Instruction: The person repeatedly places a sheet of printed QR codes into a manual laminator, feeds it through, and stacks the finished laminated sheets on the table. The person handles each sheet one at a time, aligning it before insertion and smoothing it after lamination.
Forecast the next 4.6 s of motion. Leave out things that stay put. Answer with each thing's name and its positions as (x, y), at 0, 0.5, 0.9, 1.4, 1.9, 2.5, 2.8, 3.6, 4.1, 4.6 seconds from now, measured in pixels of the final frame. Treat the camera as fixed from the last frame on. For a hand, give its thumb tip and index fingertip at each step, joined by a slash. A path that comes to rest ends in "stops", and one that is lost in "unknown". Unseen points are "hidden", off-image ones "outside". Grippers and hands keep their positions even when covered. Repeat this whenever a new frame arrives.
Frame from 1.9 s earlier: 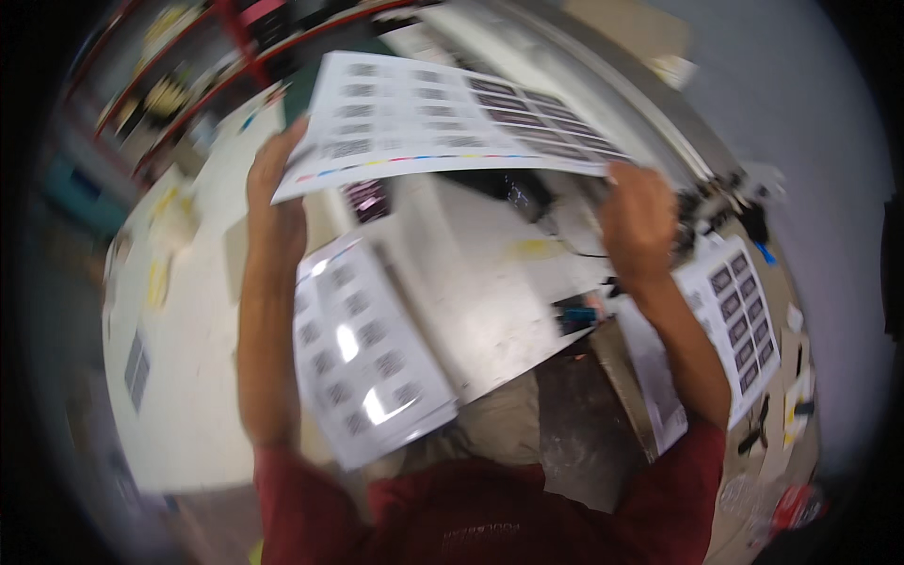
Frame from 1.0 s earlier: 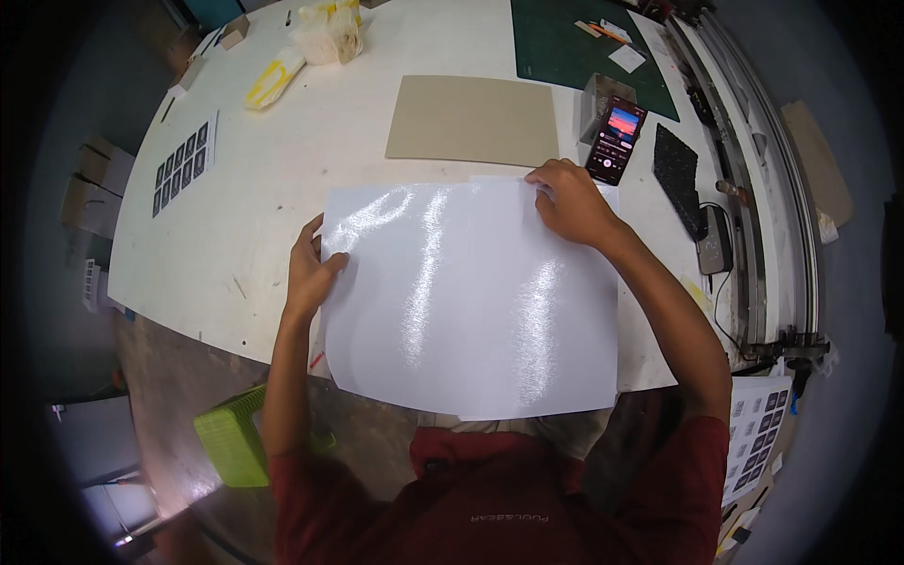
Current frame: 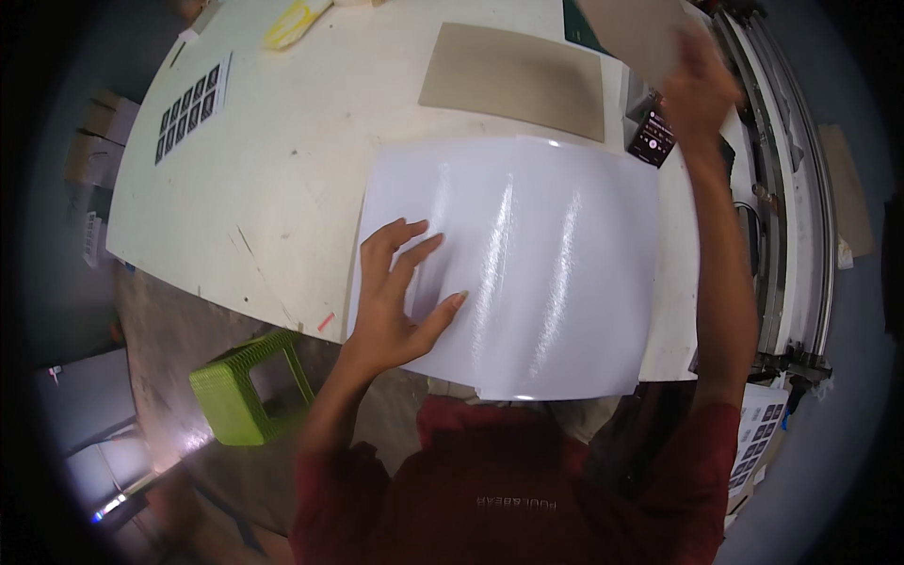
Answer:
printed QR code sheet: (506, 268) (489, 266) (486, 265) (487, 265) (494, 263) (494, 268) (483, 262) (570, 272) (558, 278) (556, 277)
tan cardboard sheet: (638, 31) (601, 263) (582, 296) (578, 294) (577, 295) (580, 303) (584, 295) hidden hidden hidden
left hand: (447, 291)/(436, 237) (500, 344)/(489, 285) (501, 357)/(492, 289) (504, 356)/(492, 289) (502, 355)/(510, 305) (501, 362)/(502, 303) (407, 358)/(369, 319) (552, 348)/(529, 267) (558, 368)/(521, 266) (509, 319)/(483, 249)
right hand: (680, 51)/(678, 27) (682, 268)/(691, 243) (659, 276)/(668, 251) (660, 277)/(670, 252) (656, 277)/(665, 252) (586, 340)/(593, 309) (579, 344)/(588, 312) (504, 275)/(505, 209) (562, 296)/(583, 221) (623, 420)/(657, 385)

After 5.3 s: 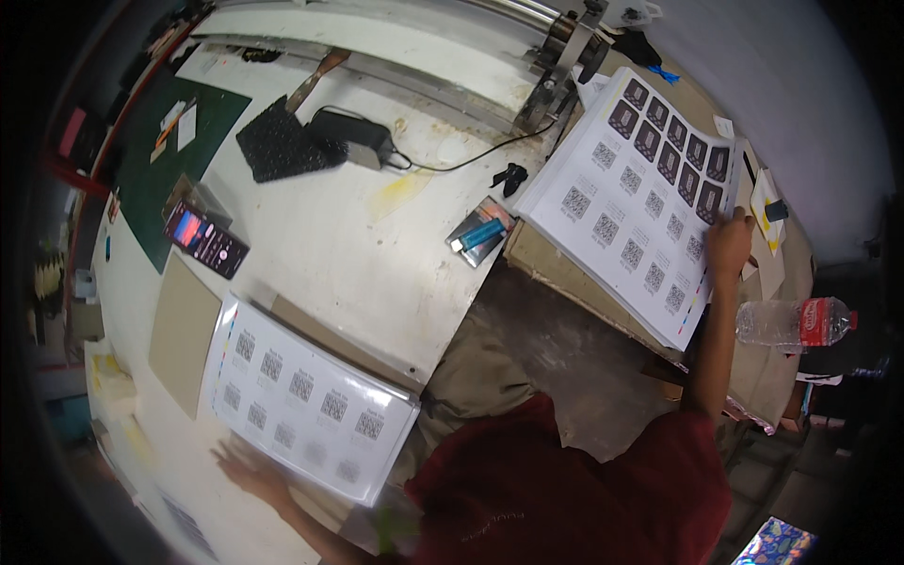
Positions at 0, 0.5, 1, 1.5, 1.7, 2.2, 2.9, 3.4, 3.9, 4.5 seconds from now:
printed QR code sheet: (643, 198) (762, 23) outside (371, 3) (277, 40) (133, 527) (298, 432) stops
tan cardboard sheet: (184, 332) (184, 332) (184, 332) (184, 332) (184, 332) (184, 332) (184, 332) (182, 344) (193, 286) (289, 413)
left hand: (241, 448)/(217, 442) (250, 252)/(223, 211) (418, 37)/(394, 31) (293, 75)/(300, 73) (174, 136)/(191, 122) unknown
right hand: (721, 205)/(737, 217) (784, 94)/(787, 95) outside (553, 64)/(561, 45) (449, 59)/(432, 24) unknown

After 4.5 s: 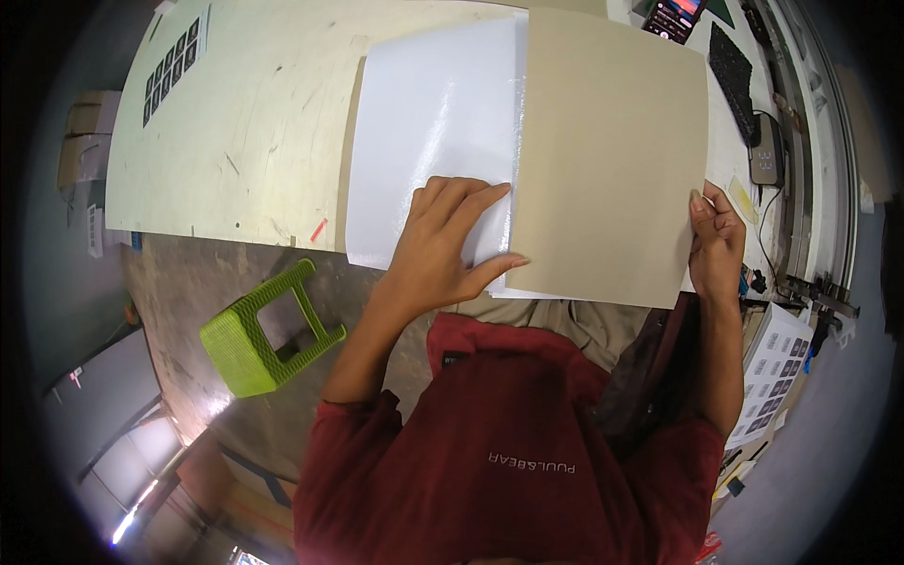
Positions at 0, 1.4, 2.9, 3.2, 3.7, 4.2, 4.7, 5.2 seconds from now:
printed QR code sheet: (497, 155) (503, 157) (586, 171) (589, 166) (614, 184) stops
printed QR code sheet: (770, 370) (770, 370) (770, 370) (770, 370) (770, 370) (765, 390) hidden (868, 206)
left hand: (519, 258)/(504, 189) (518, 269)/(523, 203) unknown
right hand: (694, 198)/(688, 182) (652, 216)/(669, 179) (562, 306)/(554, 235) (603, 157)/(635, 94) (760, 408)/(759, 425) (756, 461)/(749, 470) (832, 436)/(831, 438) (864, 276)/(852, 279)

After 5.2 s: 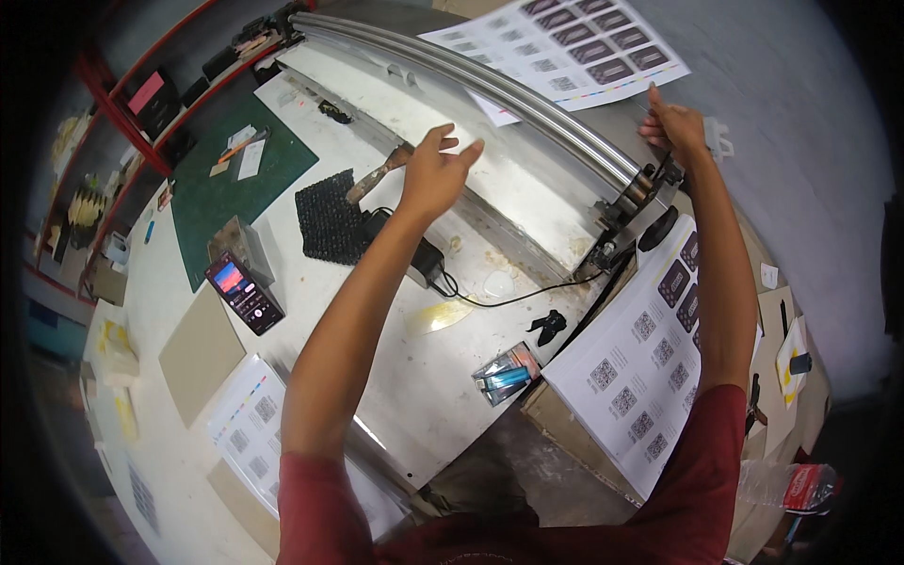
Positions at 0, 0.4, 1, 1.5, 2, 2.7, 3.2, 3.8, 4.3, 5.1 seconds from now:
printed QR code sheet: (558, 49) (454, 129) (100, 469) (270, 484) (293, 477) (293, 477) (293, 477) (286, 479) stops
tan cardboard sheet: (201, 353) (201, 353) (201, 353) (201, 353) (202, 355) (193, 345) (273, 386) (303, 467) (305, 465) (312, 461)
left hand: (480, 145)/(450, 132) (351, 179)/(361, 177) unknown
right hand: (652, 90)/(653, 111) (674, 231)/(680, 225) (321, 364)/(237, 334) (249, 388)/(242, 366) (236, 371)/(206, 338) (208, 323)/(190, 315) (329, 371)/(333, 346) (383, 427)/(382, 413) stops

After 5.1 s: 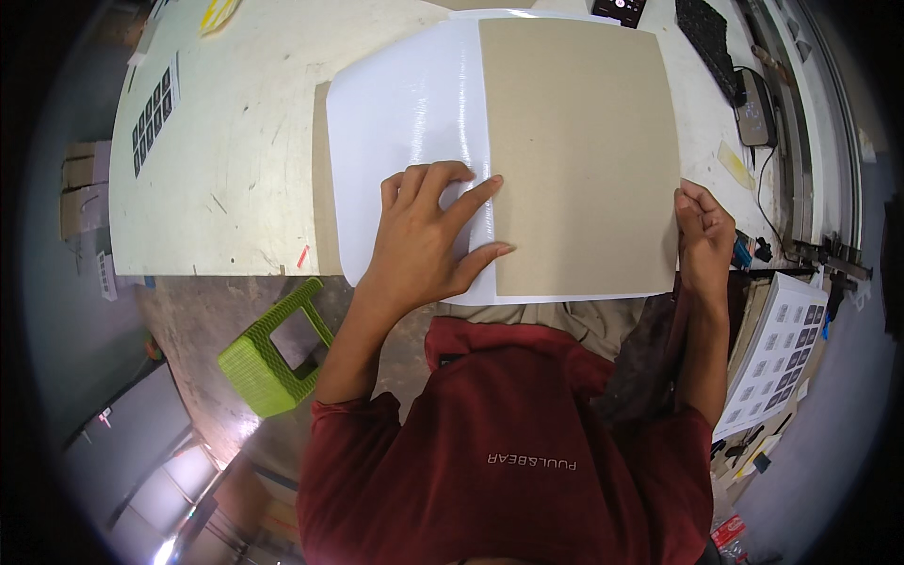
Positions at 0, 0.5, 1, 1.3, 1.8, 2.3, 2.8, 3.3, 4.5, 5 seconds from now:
printed QR code sheet: (473, 153) (455, 156) (562, 172) (555, 168) (574, 161) (567, 157) (561, 158) (565, 174) stops
printed QR code sheet: (773, 350) (773, 350) (773, 350) (773, 350) (773, 350) (773, 350) (754, 359) (798, 419) (843, 130) hidden
tan cardboard sheet: (582, 158) (574, 160) (640, 59) hidden hidden hidden hidden hidden hidden hidden
left hand: (502, 247)/(494, 182) (440, 304)/(404, 230) (554, 238)/(506, 139) (558, 242)/(508, 145) (543, 231)/(507, 140) (531, 222)/(495, 136) (515, 216)/(463, 142) (508, 183)/(436, 105) (814, 94)/(800, 84) unknown
right hand: (677, 197)/(672, 184) (583, 240)/(591, 191) (726, 164)/(706, 132) (505, 183)/(493, 103) (553, 176)/(573, 97) (658, 340)/(689, 300) (750, 406)/(733, 429) (771, 473)/(765, 483) (884, 267)/(878, 272) (863, 192)/(871, 174)

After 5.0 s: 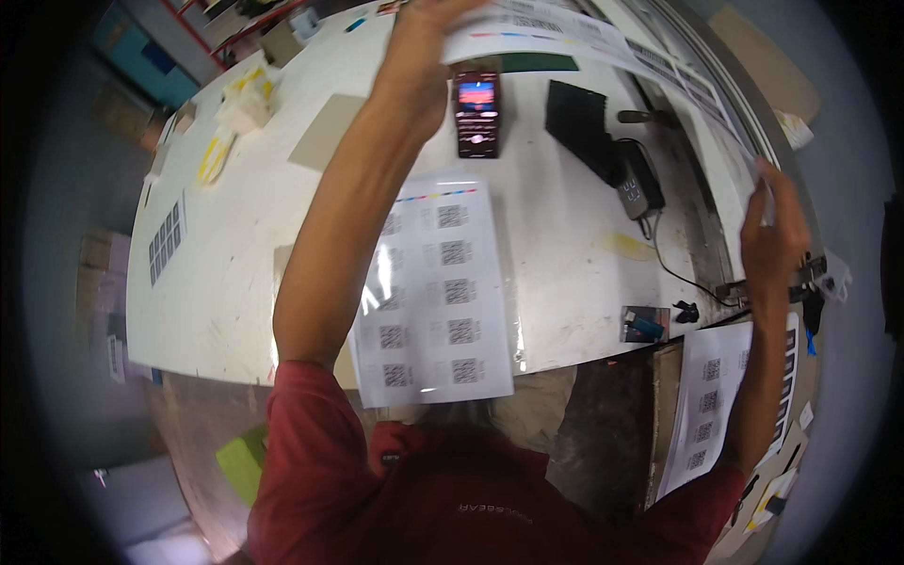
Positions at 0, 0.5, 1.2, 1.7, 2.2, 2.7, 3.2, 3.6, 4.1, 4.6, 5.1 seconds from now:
printed QR code sheet: (607, 49) (308, 242) (377, 303) (377, 303) (377, 303) (377, 303) (382, 303) (381, 304) (384, 304) (382, 307) (452, 296)
tan cardboard sheet: (328, 134) (340, 137) (349, 139) (336, 133) (406, 196) (387, 297) (387, 303) (385, 303) (389, 304) (404, 302) hidden
left hand: outside (213, 223)/(190, 178) (277, 301)/(256, 277) (295, 318)/(279, 286) (356, 334)/(342, 307) (392, 378)/(364, 329) (396, 380)/(368, 330) (393, 380)/(374, 328) (394, 379)/(381, 330) (361, 404)/(322, 354) (435, 364)/(376, 284)
right hand: (763, 190)/(763, 161) (533, 100)/(493, 58) (375, 180)/(381, 132) (393, 110)/(385, 98) (579, 199)/(585, 175) (556, 310)/(557, 286) (554, 312)/(557, 290) (554, 311)/(556, 290) (549, 315)/(556, 295) (461, 367)/(461, 331) (539, 304)/(543, 266)

